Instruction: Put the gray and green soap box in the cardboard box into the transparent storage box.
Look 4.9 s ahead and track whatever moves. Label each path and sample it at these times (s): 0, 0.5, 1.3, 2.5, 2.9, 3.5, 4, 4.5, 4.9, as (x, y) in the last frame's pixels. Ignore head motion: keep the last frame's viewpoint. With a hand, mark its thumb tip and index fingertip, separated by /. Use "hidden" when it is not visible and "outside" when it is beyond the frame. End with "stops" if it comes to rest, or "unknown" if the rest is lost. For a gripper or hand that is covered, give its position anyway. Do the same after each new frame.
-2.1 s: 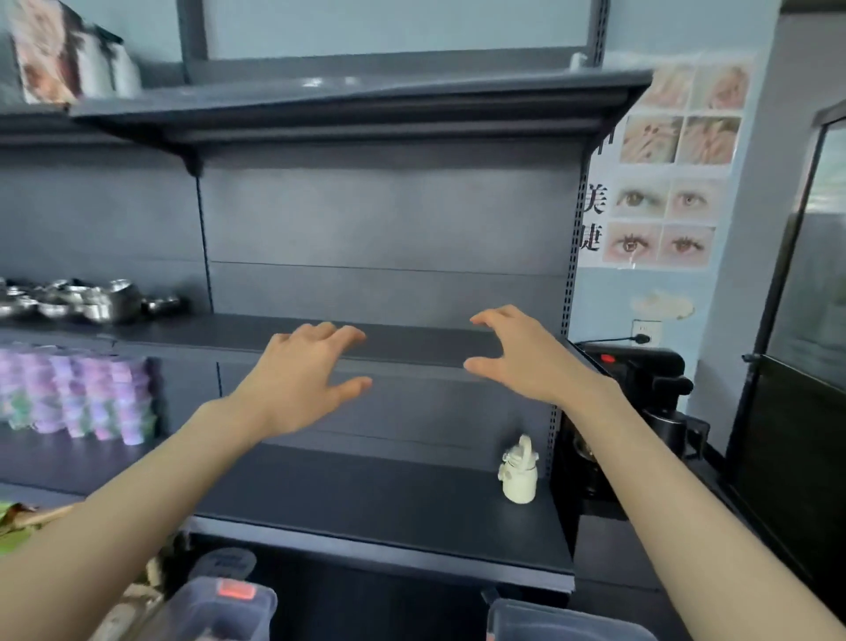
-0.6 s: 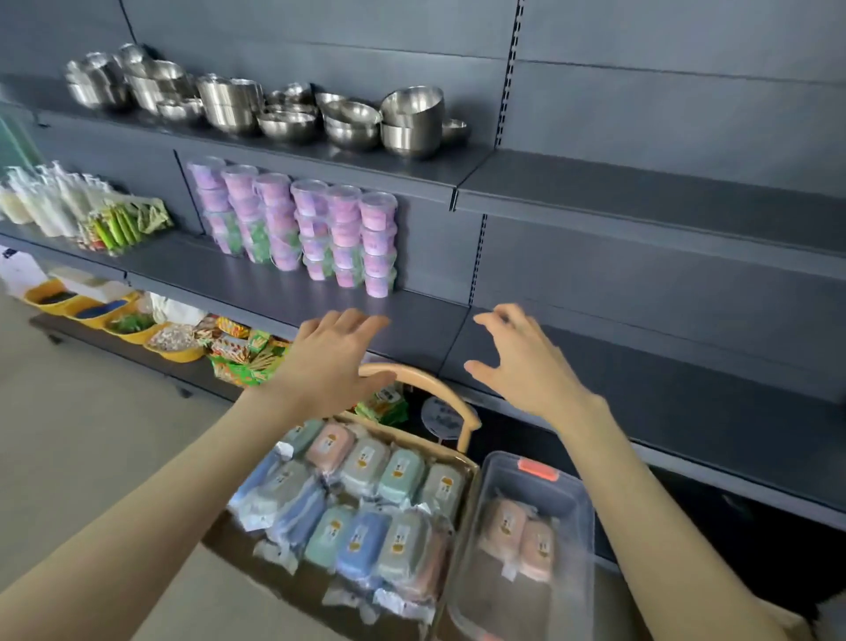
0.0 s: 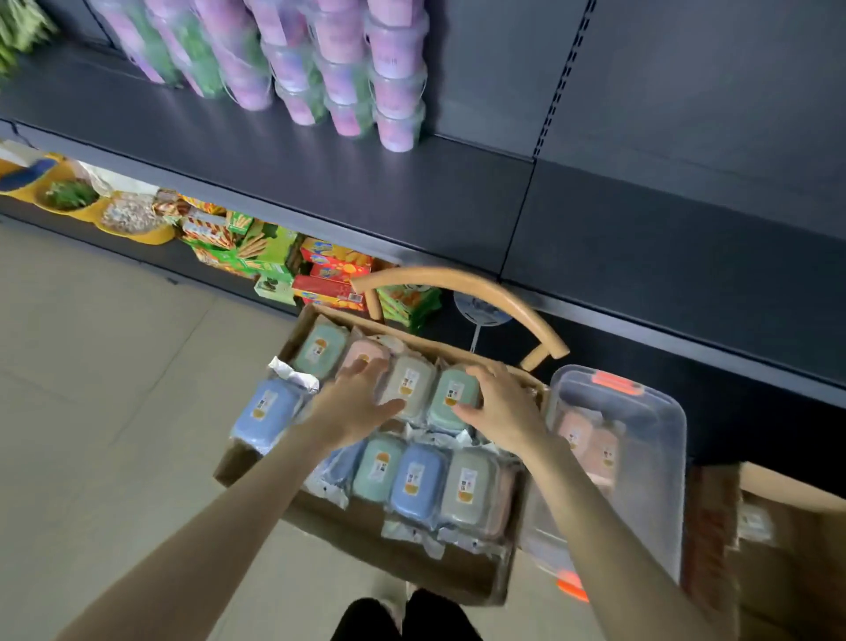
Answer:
gray soap box: (408, 386) (408, 386) (410, 383) outside outside outside outside (827, 576) (762, 564)
green soap box: (455, 397) (455, 397) (454, 394) outside outside outside outside outside (825, 600)
left hand: (401, 398)/(386, 360) (410, 392)/(390, 373) (417, 381)/(390, 375) outside outside outside outside outside/(819, 551) (783, 565)/(761, 542)
right hand: (454, 399)/(464, 365) (434, 395)/(464, 389) (450, 388)/(469, 400) outside outside outside outside outside (821, 594)/(836, 598)

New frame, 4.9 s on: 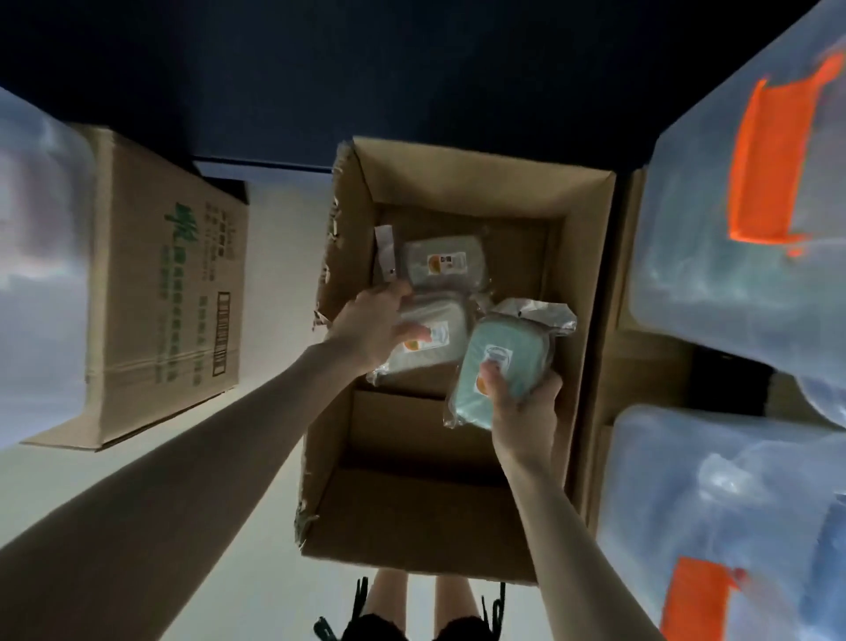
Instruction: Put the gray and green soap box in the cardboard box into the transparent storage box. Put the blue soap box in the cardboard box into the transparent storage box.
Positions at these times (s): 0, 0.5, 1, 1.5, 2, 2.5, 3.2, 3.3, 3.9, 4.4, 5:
gray soap box: (426, 333) (424, 343) (411, 347) stops
green soap box: (500, 370) (482, 367) (523, 352) hidden outside outside outside outside outside hidden hidden
left hand: (433, 330)/(415, 298) (419, 327)/(418, 306) (481, 232)/(483, 238) unknown
right hand: (485, 363)/(525, 360) (472, 356)/(503, 347) (514, 339)/(532, 304) unknown

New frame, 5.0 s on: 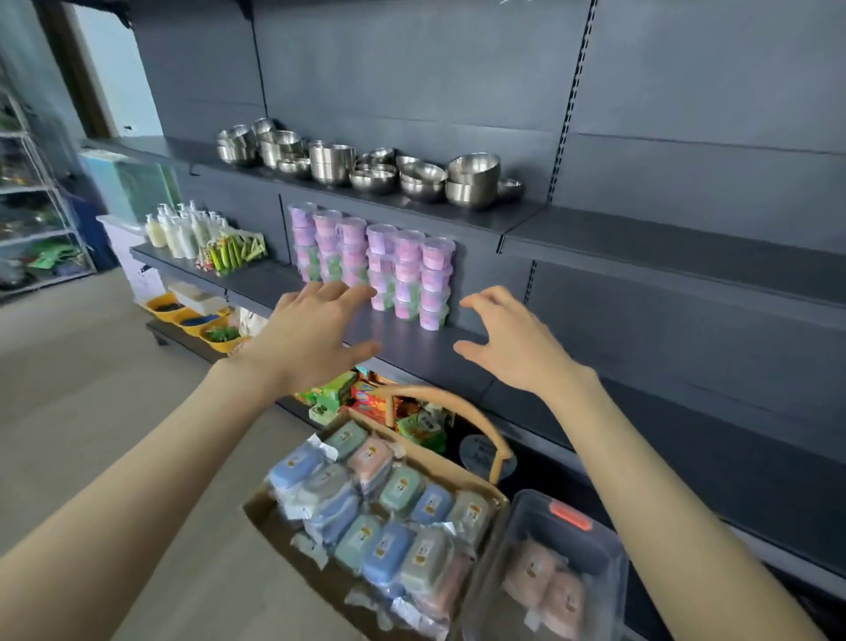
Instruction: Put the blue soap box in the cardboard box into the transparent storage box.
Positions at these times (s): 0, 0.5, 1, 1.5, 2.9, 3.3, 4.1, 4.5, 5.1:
blue soap box: (296, 468) (296, 468) (296, 468) (296, 490) (339, 476) (420, 542) outside outside outside
gray soap box: (324, 486) (324, 486) (324, 486) (322, 493) (362, 497) (457, 608) outside outside outside
left hand: (384, 337)/(373, 279) (301, 402)/(309, 369) (287, 437)/(286, 428) (288, 457)/(280, 457) (334, 442)/(331, 444) (405, 497)/(403, 505) outside outside outside
right hand: (455, 338)/(460, 300) (347, 409)/(367, 391) (318, 440)/(334, 439) (314, 460)/(341, 481) (360, 470)/(357, 477) (455, 576)/(456, 594) outside outside outside

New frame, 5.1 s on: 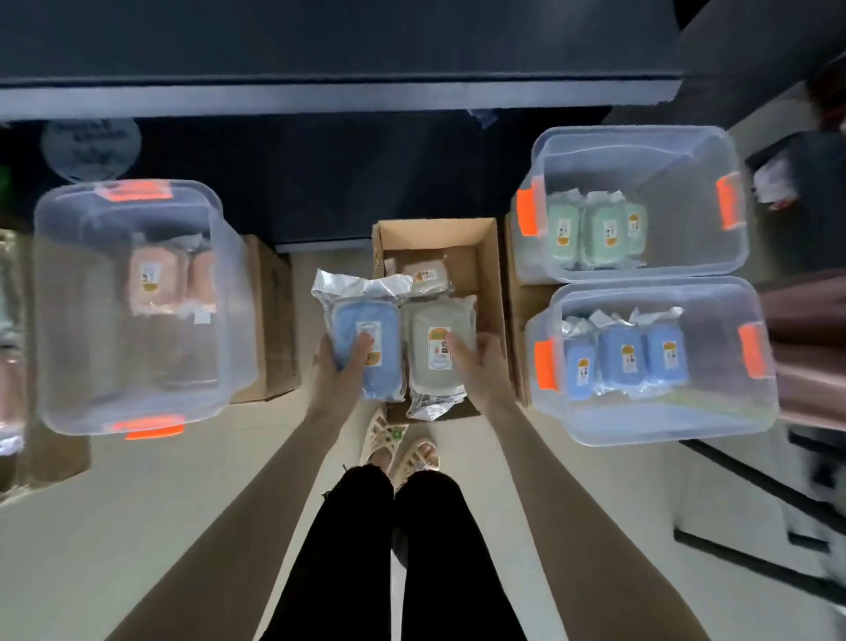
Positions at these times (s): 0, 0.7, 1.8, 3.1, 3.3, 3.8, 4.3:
blue soap box: (365, 346) (381, 371) (424, 355) (655, 342) (629, 353) (587, 356) (633, 363)
gray soap box: (440, 346) (426, 362) hidden (440, 372) stops
left hand: (363, 331)/(354, 332) (379, 362)/(370, 365) (424, 347)/(406, 349) (648, 355)/(623, 344) (627, 365)/(601, 355) (582, 365)/(564, 355) (616, 350)/(593, 329)
right hand: (444, 335)/(462, 342) (426, 351)/(434, 351) (443, 327)/(440, 323) (668, 327)/(675, 311) (640, 339)/(640, 322) (594, 344)/(591, 330) (639, 335)/(621, 301)

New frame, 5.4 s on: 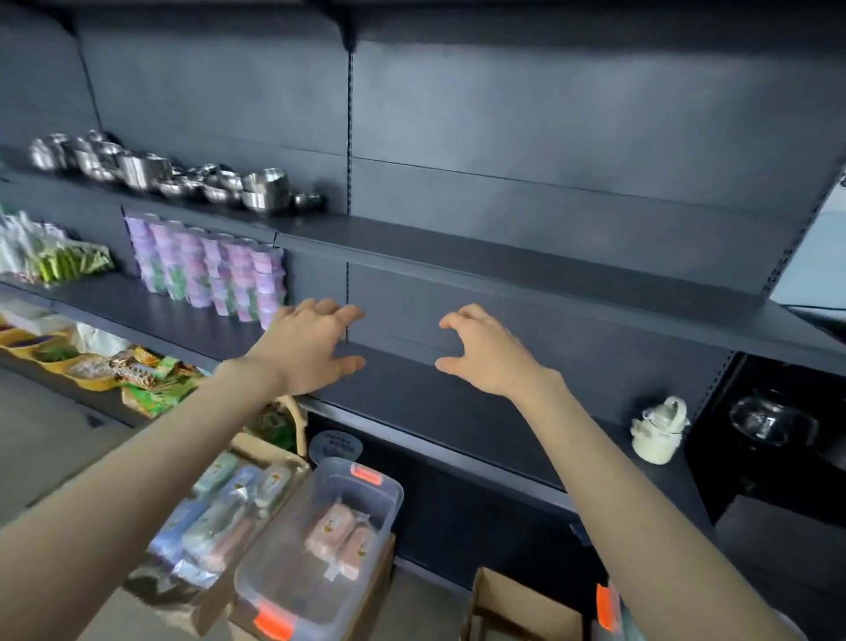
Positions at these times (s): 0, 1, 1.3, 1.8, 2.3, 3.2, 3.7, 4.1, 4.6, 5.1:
green soap box: hidden (169, 445) (169, 445) (169, 445) (169, 445) (167, 433) (199, 454) (240, 489) (299, 519) (325, 535)
pink soap box: hidden (187, 447) (187, 447) (187, 447) (187, 447) (189, 435) (219, 458) (267, 498) (334, 516) (358, 529)
left hand: (366, 354)/(363, 304) (127, 341)/(135, 319) (111, 378)/(125, 360) (135, 411)/(135, 410) (156, 430)/(148, 426) (162, 421)/(154, 416) (188, 444)/(184, 437) (238, 463)/(233, 466) (300, 499)/(292, 500) (331, 516)/(317, 516)
right hand: (436, 357)/(438, 318) (177, 346)/(190, 331) (156, 386)/(175, 378) (158, 423)/(180, 423) (174, 435)/(198, 449) (181, 426)/(199, 443) (212, 446)/(235, 463) (269, 486)/(285, 506) (335, 509)/(347, 521) (357, 525)/(372, 538)

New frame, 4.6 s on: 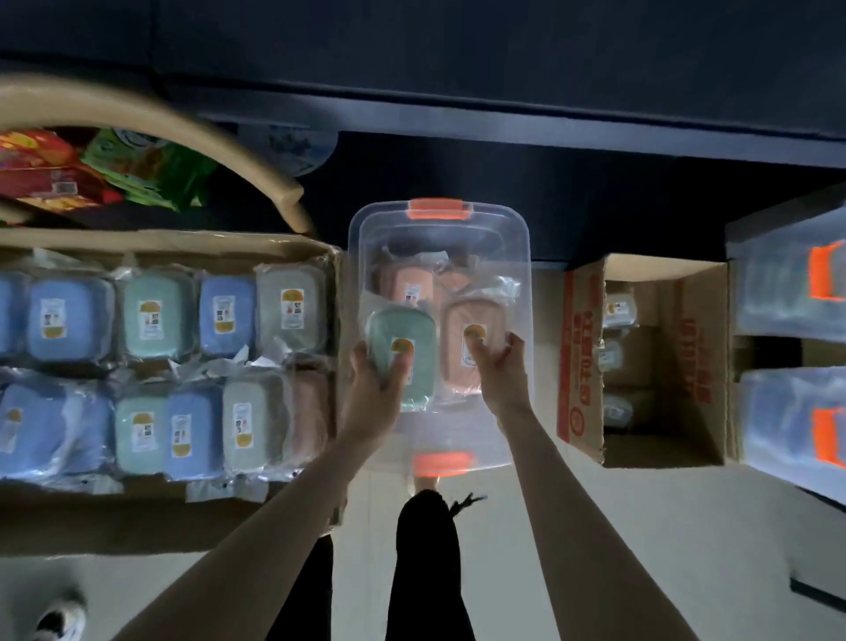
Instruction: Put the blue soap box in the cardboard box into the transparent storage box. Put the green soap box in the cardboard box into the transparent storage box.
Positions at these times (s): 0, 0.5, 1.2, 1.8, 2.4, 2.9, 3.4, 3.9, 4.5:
green soap box: (400, 355) (413, 316) (425, 322) (604, 402) outside outside outside outside outside
pink soap box: (473, 345) (459, 296) stops
left hand: (404, 350)/(382, 349) (424, 308)/(390, 304) (431, 315)/(405, 308) (613, 424)/(539, 371) outside outside outside outside (838, 292)/(838, 255)
right hand: (468, 332)/(491, 336) (455, 292)/(476, 292) (454, 300)/(463, 292) (663, 400)/(681, 382) outside outside outside outside outside

